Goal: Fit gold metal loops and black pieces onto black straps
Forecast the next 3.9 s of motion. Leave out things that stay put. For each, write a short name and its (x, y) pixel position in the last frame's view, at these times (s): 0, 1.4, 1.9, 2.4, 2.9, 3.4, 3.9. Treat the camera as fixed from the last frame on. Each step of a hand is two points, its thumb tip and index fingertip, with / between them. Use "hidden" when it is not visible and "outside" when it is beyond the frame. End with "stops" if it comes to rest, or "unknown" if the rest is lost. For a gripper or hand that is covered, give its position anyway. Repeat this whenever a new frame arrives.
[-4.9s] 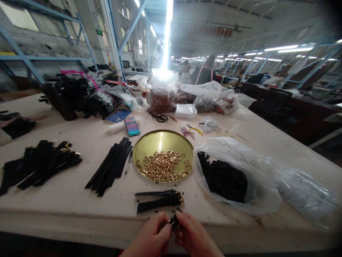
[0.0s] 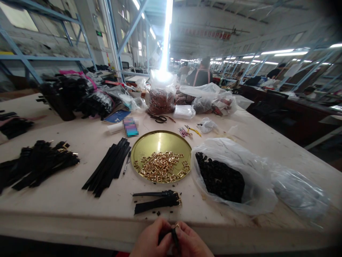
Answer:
black strap with gold buckle: (169, 234) (176, 253) (176, 252) (173, 251) (171, 248) (172, 251) (172, 256)
left hand: (171, 234)/(172, 236) outside outside/(174, 243) outside (164, 254)/outside outside outside
right hand: (179, 228)/(177, 232) outside/(176, 253) (179, 254)/(177, 252) (180, 255)/(177, 248) (182, 252)/(178, 246) (180, 253)/(180, 250) outside

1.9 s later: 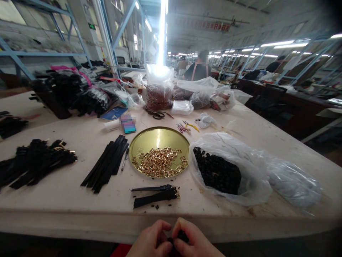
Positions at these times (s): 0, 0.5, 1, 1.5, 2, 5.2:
left hand: (166, 249)/(172, 234) (164, 248)/(167, 256) (162, 244)/(164, 253) (163, 250)/outside (162, 253)/outside unknown
right hand: (177, 244)/(175, 242) (178, 245)/(175, 239) (180, 242)/(176, 237) (178, 243)/(178, 241) (179, 254)/(176, 248) (185, 193)/(180, 192)

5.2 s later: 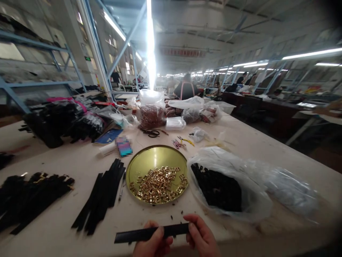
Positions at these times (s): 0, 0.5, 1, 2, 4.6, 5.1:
black strap: (152, 233) (186, 244) (176, 224) (171, 232) hidden hidden
right hand: (190, 221)/(184, 219) (191, 222)/(187, 220) (215, 193)/(214, 193) (211, 193)/(210, 189) (168, 200)/(167, 203) (168, 185)/(168, 185)

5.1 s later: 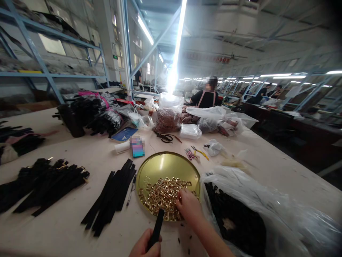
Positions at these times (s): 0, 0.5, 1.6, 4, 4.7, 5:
black strap: hidden (160, 235) outside (189, 252) (179, 256) outside
gold metal buckle loop: hidden (178, 204) (188, 250) hidden hidden hidden
small black keeper loop: hidden hidden hidden (214, 243) (192, 250) (194, 245)
right hand: (179, 199)/(178, 199) (180, 206)/(181, 208) (192, 253)/(185, 235) (218, 236)/(213, 243) (197, 253)/(195, 246) (200, 241)/(195, 238)

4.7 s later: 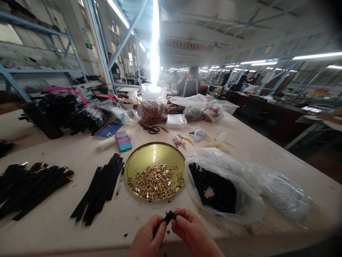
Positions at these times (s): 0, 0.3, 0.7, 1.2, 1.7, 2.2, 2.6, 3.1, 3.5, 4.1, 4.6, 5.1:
black strap: (163, 223) (165, 227) (161, 222) (164, 228) (163, 232) (163, 236) (163, 240) (168, 242) (168, 246) (165, 246) (168, 253) outside
gold metal buckle loop: hidden hidden hidden hidden (165, 229) (169, 229) (172, 227) (185, 230) (184, 230) (182, 230) hidden hidden
small black keeper loop: (174, 216) (175, 214) (172, 214) (172, 223) hidden hidden hidden hidden hidden hidden hidden hidden
left hand: (166, 222)/(167, 230) (169, 225)/(171, 231) (163, 221)/(166, 228) (165, 230)/(169, 228) (165, 233)/(162, 234) (168, 235)/(169, 240) (166, 243)/(167, 246) (169, 250)/(167, 256) (171, 251)/outside outside/(171, 249) outside/(172, 249) outside
right hand: (177, 218)/(177, 214) (180, 209)/(177, 208) (174, 215)/(174, 215) (172, 223)/(171, 220) (167, 229)/(168, 229) (173, 227)/(169, 231) (175, 229)/(175, 238) (180, 223)/(178, 232) (174, 233)/(177, 234) (172, 235)/(177, 233) (174, 251)/(175, 250) outside

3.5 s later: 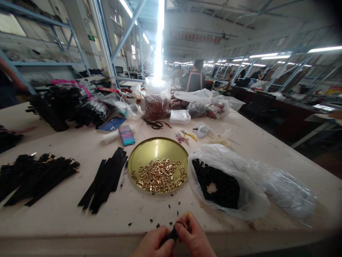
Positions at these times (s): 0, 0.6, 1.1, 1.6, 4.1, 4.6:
black strap: (171, 236) (169, 236) (171, 242) (174, 252) (160, 208) (163, 205)
left hand: (174, 241)/(171, 250) (168, 248)/(173, 239) (169, 254)/(174, 239) outside/(176, 253) (139, 198)/(141, 199) (98, 188)/(99, 185)
right hand: (176, 225)/(179, 226) (175, 226)/(179, 224) (176, 241)/(178, 240) (180, 251)/(178, 250) (179, 206)/(177, 205) (182, 205)/(180, 202)

